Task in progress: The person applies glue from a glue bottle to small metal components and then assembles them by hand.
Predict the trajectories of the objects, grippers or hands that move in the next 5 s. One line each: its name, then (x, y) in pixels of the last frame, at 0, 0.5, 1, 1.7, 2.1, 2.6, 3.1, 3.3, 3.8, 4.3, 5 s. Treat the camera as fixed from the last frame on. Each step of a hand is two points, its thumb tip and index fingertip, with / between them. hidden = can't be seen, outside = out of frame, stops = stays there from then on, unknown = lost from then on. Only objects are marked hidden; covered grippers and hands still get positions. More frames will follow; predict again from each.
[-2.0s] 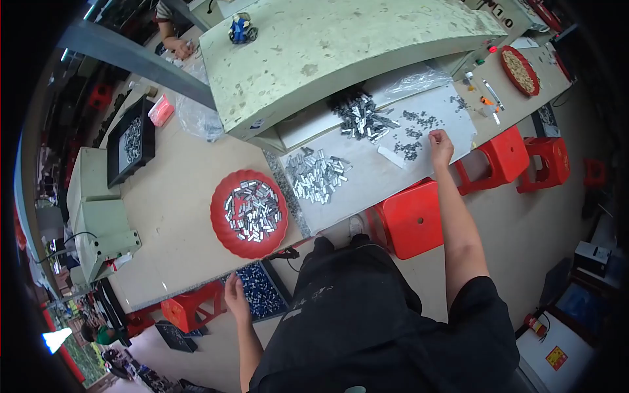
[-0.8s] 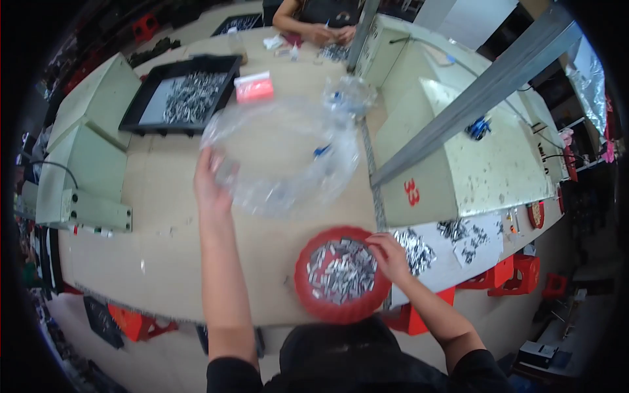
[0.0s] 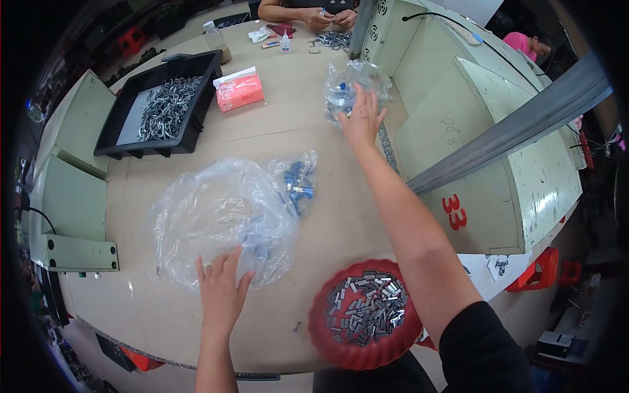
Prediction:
small bag of blue parts: (351, 97) (353, 120) (352, 137) (335, 118) (347, 137) (347, 139) (357, 140) (354, 139) (355, 145) (359, 148) (365, 153)
small clear plastic bag: hidden hidden (371, 116) (367, 80) (357, 118) (351, 119) (361, 118) (356, 120) (358, 126) (361, 117) (375, 122)
left hand: (249, 277)/(240, 249) (345, 162)/(317, 126) (312, 166)/(303, 139) (288, 94)/(332, 89) (336, 115)/(340, 110) (329, 144)/(321, 115) (341, 129)/(341, 109) (329, 120)/(326, 112) (335, 123)/(327, 128) (335, 100)/(333, 98) (347, 106)/(348, 104)
right hand: (347, 110)/(354, 92) (348, 123)/(358, 112) (380, 114)/(383, 111) (389, 62)/(378, 47) (361, 137)/(357, 134) (355, 134)/(356, 132) (368, 95)/(366, 97) (383, 90)/(380, 90) (389, 108)/(389, 108) (402, 92)/(396, 94) (412, 100)/(404, 100)

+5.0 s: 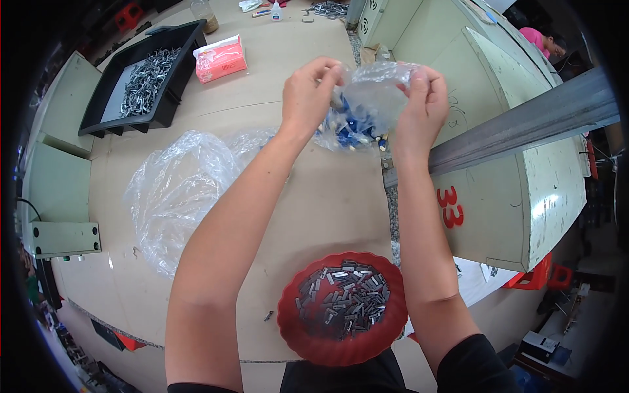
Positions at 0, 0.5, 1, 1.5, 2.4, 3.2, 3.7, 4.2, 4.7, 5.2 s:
small bag of blue parts: (352, 128) (364, 133) (366, 123) (363, 135) (350, 125) (373, 120) (373, 120) (349, 118) (347, 113) (359, 69)
small clear plastic bag: (369, 93) (355, 101) (383, 80) (375, 84) (298, 59) (290, 91) (275, 125) (162, 265) (158, 310) (162, 333)
left hand: (337, 75)/(338, 72) (319, 129)/(333, 106) (365, 142)/(354, 109) (350, 103)/(348, 106) (314, 88)/(332, 98) (324, 123)/(326, 105) (290, 137)/(299, 140) (137, 291)/(140, 285) (139, 327)/(146, 326) (147, 344)/(148, 341)
right hand: (414, 71)/(404, 71) (397, 86)/(384, 85) (421, 61)/(408, 53) (403, 78)/(403, 69) (364, 120)/(372, 118) (355, 129)/(361, 124) (345, 162)/(341, 137) (362, 125)/(369, 114) (361, 79)/(365, 86) (374, 30)/(376, 29)

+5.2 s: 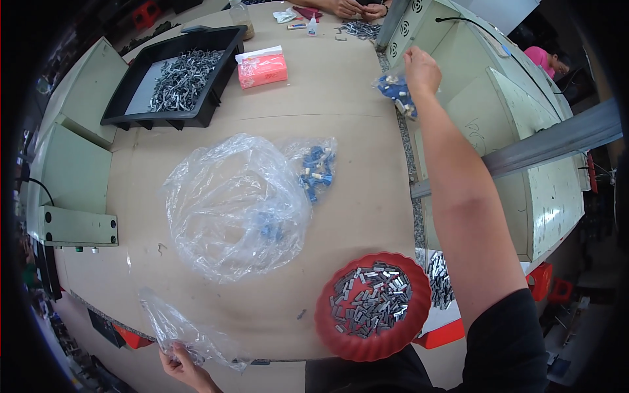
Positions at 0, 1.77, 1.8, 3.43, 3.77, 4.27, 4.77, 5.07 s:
small clear plastic bag: (187, 332) (484, 363) (487, 364) (516, 287) (515, 287) (513, 303) (502, 314) (506, 312)
left hand: (170, 343)/(171, 340) (484, 365)/(484, 347) (490, 363)/(490, 346) (524, 287)/(521, 273) (506, 290)/(503, 283) (509, 304)/(508, 303) (503, 305)/(499, 307) (507, 302)/(503, 304)
right hand: (407, 55)/(409, 55) (480, 369)/(482, 361) (488, 363)/(487, 358) (522, 275)/(521, 274) (528, 265)/(525, 265) (520, 298)/(521, 291) (517, 245)/(530, 238) (519, 231)/(526, 221)

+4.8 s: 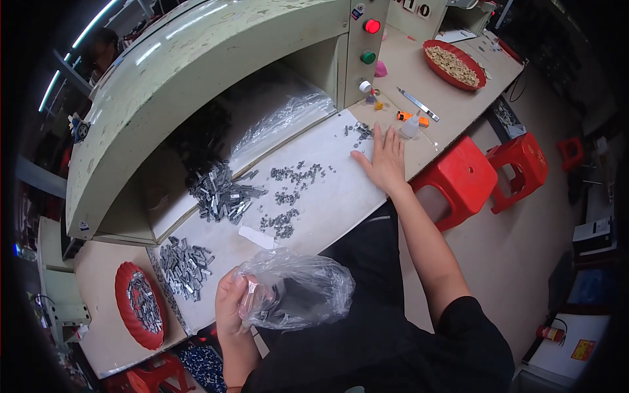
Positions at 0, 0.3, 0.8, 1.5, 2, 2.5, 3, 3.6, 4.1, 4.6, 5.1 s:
small clear plastic bag: (295, 290) (304, 284) (323, 259) (358, 195) (356, 193) (355, 189) (355, 166) (356, 191) (363, 135) (350, 141) (359, 116)
left hand: (236, 278)/(249, 283) (250, 272)/(263, 275) (284, 247)/(295, 248) (310, 181)/(323, 184) (314, 172)/(325, 169) (311, 164)/(322, 159) (318, 162)/(332, 152) (321, 180)/(336, 175) (330, 106)/(337, 104) (315, 117)/(320, 117) (331, 80)/(337, 77)
right hand: (358, 152)/(379, 124) (338, 133)/(342, 112) (342, 125)/(341, 122) (355, 137)/(358, 121) (353, 130)/(362, 126) (332, 184)/(340, 182) (355, 159)/(355, 159) (375, 142)/(365, 132) (386, 149)/(377, 141) (366, 126)/(360, 117) (385, 143)/(375, 134)

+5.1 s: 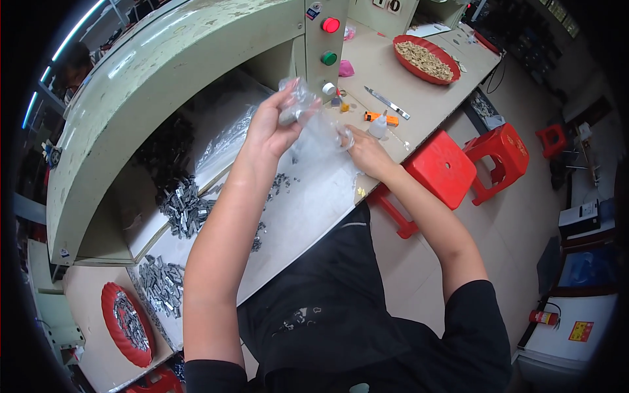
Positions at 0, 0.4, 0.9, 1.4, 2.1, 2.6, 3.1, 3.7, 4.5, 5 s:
small clear plastic bag: (316, 123) (304, 124) (302, 130) (302, 130) (302, 130) (302, 130) (302, 130) (314, 133) (341, 110) (327, 123)
left hand: (288, 85)/(296, 82) (253, 142)/(262, 139) (364, 205)/(380, 206) (362, 171)/(373, 164) (367, 173)/(384, 167) (367, 177)/(380, 174) (372, 195)/(391, 191) (303, 87)/(309, 86) (327, 99)/(329, 86) (194, 177)/(231, 150)
right hand: (353, 145)/(342, 136) (352, 146)/(342, 134) (345, 154)/(339, 140) (376, 182)/(371, 170) (363, 177)/(359, 161) (360, 173)/(352, 157) (397, 175)/(392, 164) (329, 111)/(328, 103) (375, 79)/(381, 62) (334, 165)/(330, 159)

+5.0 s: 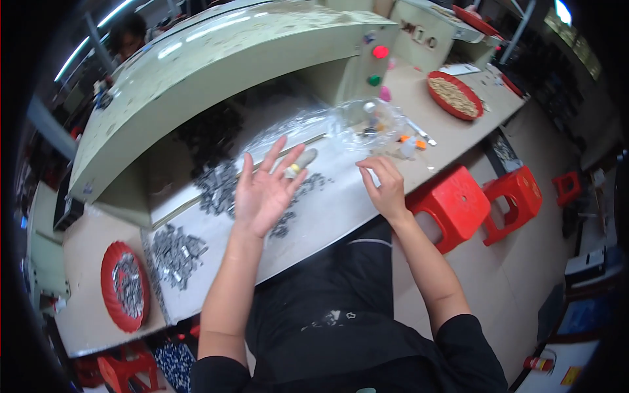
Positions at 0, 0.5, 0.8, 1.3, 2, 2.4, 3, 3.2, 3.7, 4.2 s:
left hand: (249, 151)/(286, 137) (220, 233)/(253, 195) (222, 256)/(229, 204) (184, 322)/(171, 291) (194, 296)/(185, 277) (188, 303)/(181, 284) (202, 284)/(190, 265) (205, 281)/(192, 265) (192, 278)/(181, 264) (187, 283)/(175, 271)
right hand: (369, 171)/(367, 165) (270, 222)/(263, 222) (293, 232)/(287, 225) (370, 140)/(377, 135) (330, 274)/(329, 268) (302, 255)/(301, 245) (287, 277)/(286, 263) (288, 279)/(299, 267) (376, 221)/(380, 221) (410, 148)/(421, 134)

